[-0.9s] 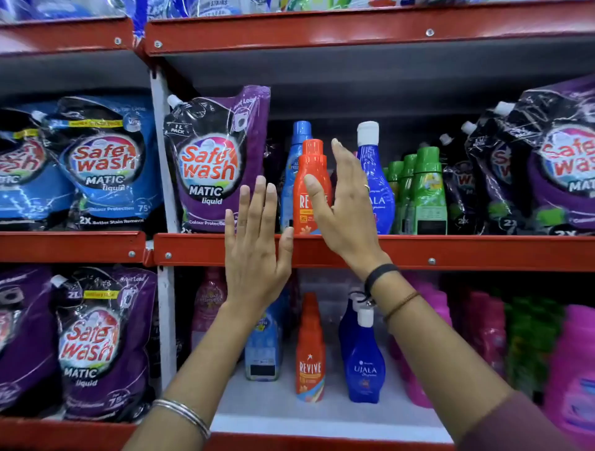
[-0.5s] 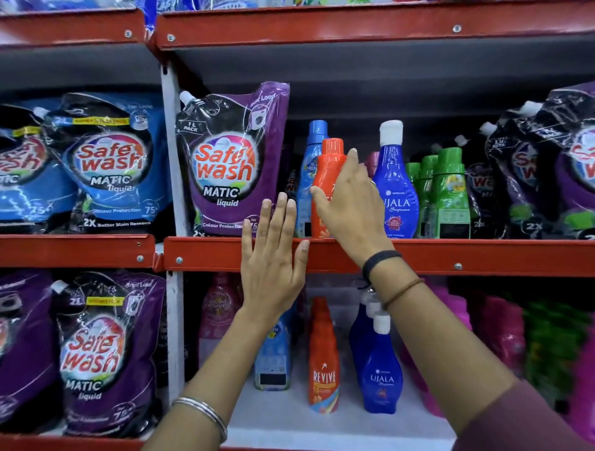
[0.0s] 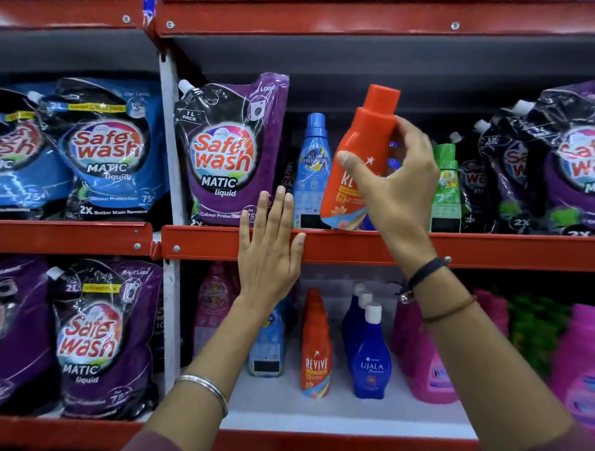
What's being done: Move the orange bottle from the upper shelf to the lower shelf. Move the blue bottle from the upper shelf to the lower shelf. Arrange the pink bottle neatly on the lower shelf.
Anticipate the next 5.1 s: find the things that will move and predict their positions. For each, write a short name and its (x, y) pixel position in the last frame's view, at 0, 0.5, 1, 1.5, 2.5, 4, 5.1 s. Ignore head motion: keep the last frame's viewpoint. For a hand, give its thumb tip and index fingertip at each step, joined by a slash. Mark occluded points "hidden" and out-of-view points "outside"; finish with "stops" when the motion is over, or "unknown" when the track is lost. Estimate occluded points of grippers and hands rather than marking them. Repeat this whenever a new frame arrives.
orange Revive bottle: (360, 160) (353, 298) (325, 367) (316, 374) (317, 388) stops
blue Ujala bottle with white cap: (394, 163) (394, 163) (394, 163) (394, 163) (386, 178) (388, 374) (387, 374)
pink Vanish bottle: (575, 367) (575, 367) (575, 367) (575, 367) (575, 367) (575, 367) (594, 368)
left hand: (298, 230)/(285, 193) (302, 243)/(287, 207) (304, 242)/(288, 208) (305, 243)/(288, 208) (352, 243)/(331, 206) (352, 242)/(330, 206) (409, 245)/(389, 207)
right hand: (341, 149)/(386, 119) (339, 293)/(369, 255) (310, 369)/(336, 340) (301, 377)/(329, 342) (375, 186)/(389, 171) (384, 383)/(391, 355) (567, 349)/outside

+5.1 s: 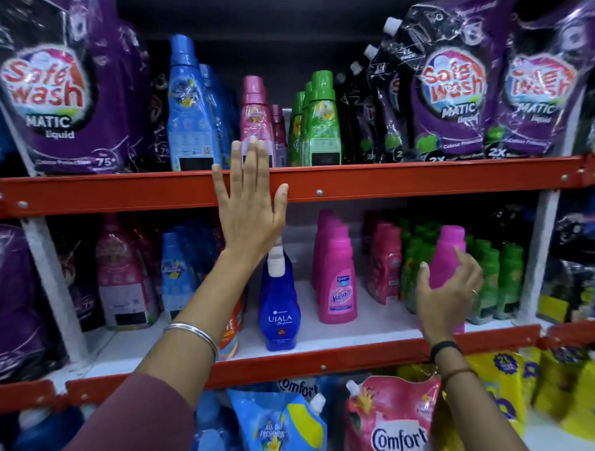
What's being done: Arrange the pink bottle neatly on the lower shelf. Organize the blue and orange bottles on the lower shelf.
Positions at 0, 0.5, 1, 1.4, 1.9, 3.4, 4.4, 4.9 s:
pink Vanish bottle: (447, 276) (444, 280) (374, 284) (344, 286) stops
left hand: (281, 182)/(258, 143) (281, 181)/(256, 140) (281, 181)/(255, 142) (281, 182)/(257, 143) (287, 193)/(262, 156) (314, 308)/(318, 287) (252, 308)/(268, 292) (180, 320)/(190, 295)
right hand: (426, 264)/(457, 251) (419, 297)/(466, 285) (351, 300)/(394, 286) (324, 301)/(365, 286) (330, 298)/(370, 294) (379, 313)/(378, 294) (314, 305)/(296, 299) (236, 330)/(240, 307)

